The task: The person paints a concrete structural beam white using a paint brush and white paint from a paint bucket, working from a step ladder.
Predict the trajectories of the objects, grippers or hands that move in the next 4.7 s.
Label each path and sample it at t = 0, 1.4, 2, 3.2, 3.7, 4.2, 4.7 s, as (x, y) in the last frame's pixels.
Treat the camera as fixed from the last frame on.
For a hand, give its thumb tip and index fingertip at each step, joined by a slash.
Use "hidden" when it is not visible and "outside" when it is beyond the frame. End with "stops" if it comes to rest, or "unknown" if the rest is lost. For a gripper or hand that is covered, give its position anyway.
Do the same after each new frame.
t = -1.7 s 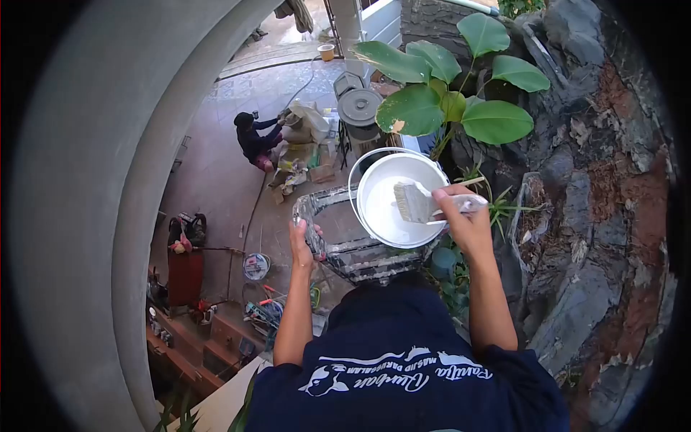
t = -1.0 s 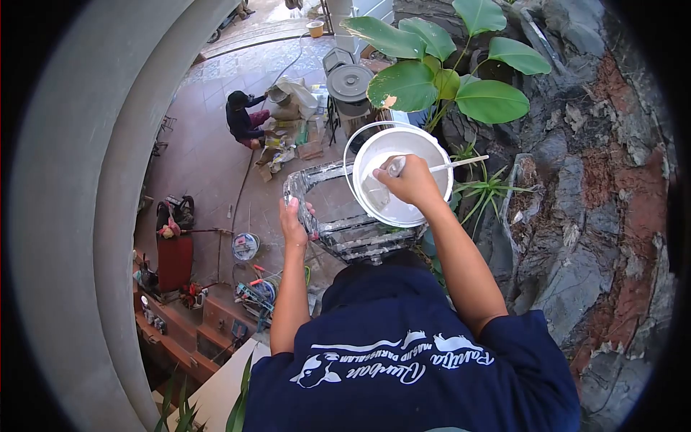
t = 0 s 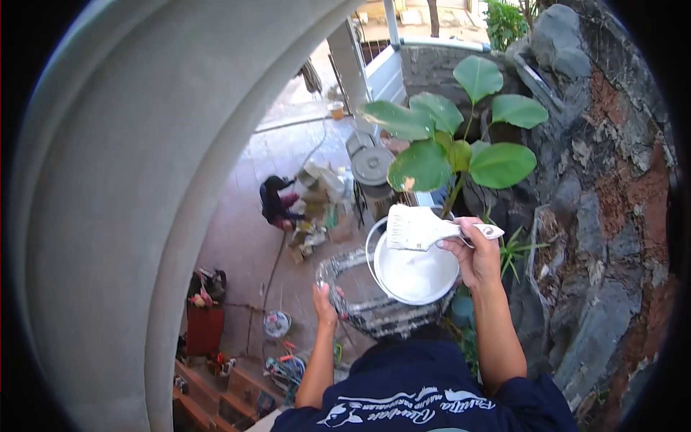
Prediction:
white paint brush: (437, 229) (347, 29) (350, 45) (323, 55) (269, 129) (305, 77) (354, 48)
right hand: (464, 223)/(459, 220) (354, 25)/(357, 25) (363, 44)/(363, 42) (321, 58)/(323, 55) (280, 134)/(276, 132) (301, 82)/(302, 79) (365, 45)/(368, 44)

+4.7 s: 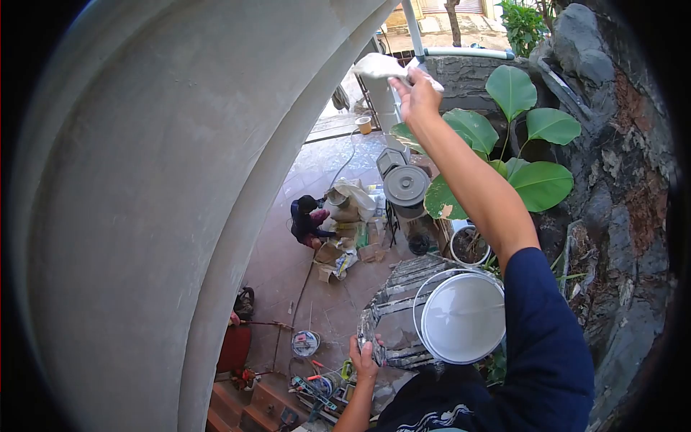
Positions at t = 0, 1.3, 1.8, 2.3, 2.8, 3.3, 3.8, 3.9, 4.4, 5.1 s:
white paint brush: (395, 71) (389, 44) (308, 159) (351, 52) (391, 54) (310, 161) (322, 140) (355, 86) (236, 382) (258, 246)
right hand: (409, 67)/(411, 66) (389, 42)/(390, 40) (330, 153)/(321, 141) (346, 59)/(346, 53) (387, 51)/(388, 52) (317, 178)/(316, 174) (338, 146)/(333, 140) (363, 90)/(361, 88) (266, 395)/(256, 401) (271, 265)/(263, 265)

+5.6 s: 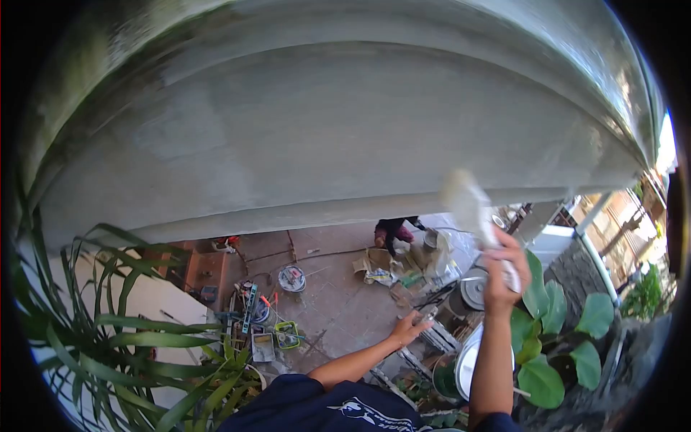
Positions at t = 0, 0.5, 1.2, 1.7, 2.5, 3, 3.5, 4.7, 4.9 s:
white paint brush: (484, 228) (368, 244) (484, 195) (574, 165) (515, 307) (505, 378) (483, 368) (495, 363) (502, 367)
right hand: (487, 256)/(490, 255) (365, 275)/(361, 262) (470, 211)/(482, 189) (584, 178)/(586, 167) (515, 326)/(520, 318) (509, 381)/(510, 380) (487, 363)/(488, 363) (513, 360)/(507, 360) (523, 368)/(514, 366)

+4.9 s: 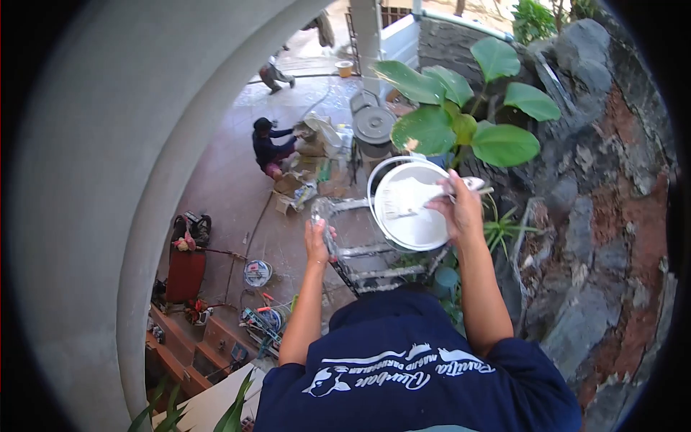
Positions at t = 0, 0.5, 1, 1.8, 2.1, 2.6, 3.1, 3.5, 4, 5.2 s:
white paint brush: (430, 192) (97, 296) hidden hidden hidden hidden outside hidden hidden hidden
right hand: (452, 173)/(442, 179) (189, 377)/(153, 378) unknown

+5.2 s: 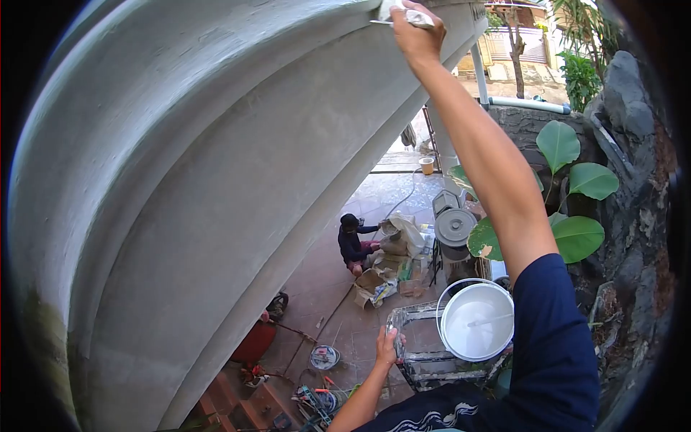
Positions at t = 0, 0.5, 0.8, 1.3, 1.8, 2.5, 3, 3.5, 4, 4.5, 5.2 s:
white paint brush: (398, 11) (307, 208) (400, 271) (489, 319) (468, 319) (482, 315) (485, 315) (485, 315) (486, 321) (401, 134) (416, 28)
right hand: (394, 8)/outside (318, 224)/(311, 214) (414, 278)/(417, 268) (489, 325)/(488, 315) (465, 322)/(470, 317) (484, 310)/(483, 308) (487, 310)/(486, 306) (489, 312)/(488, 306) (488, 320)/(488, 312) (417, 131)/(407, 121) (429, 26)/(427, 31)

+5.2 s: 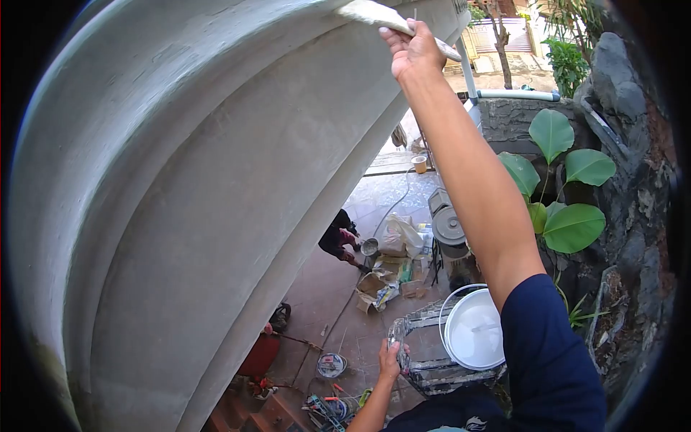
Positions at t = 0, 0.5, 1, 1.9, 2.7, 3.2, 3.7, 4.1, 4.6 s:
white paint brush: (396, 23) (357, 58) (378, 37) (420, 13) (396, 18) (394, 13) (250, 150) (400, 15) (268, 74)
right hand: (409, 20)/(408, 25) (372, 48)/(373, 51) (391, 34)/(389, 38) (430, 10)/(429, 16) (389, 17)/(393, 14) (386, 13)/(390, 8) (257, 164)/(260, 156) (395, 13)/(397, 10) (264, 86)/(262, 68)

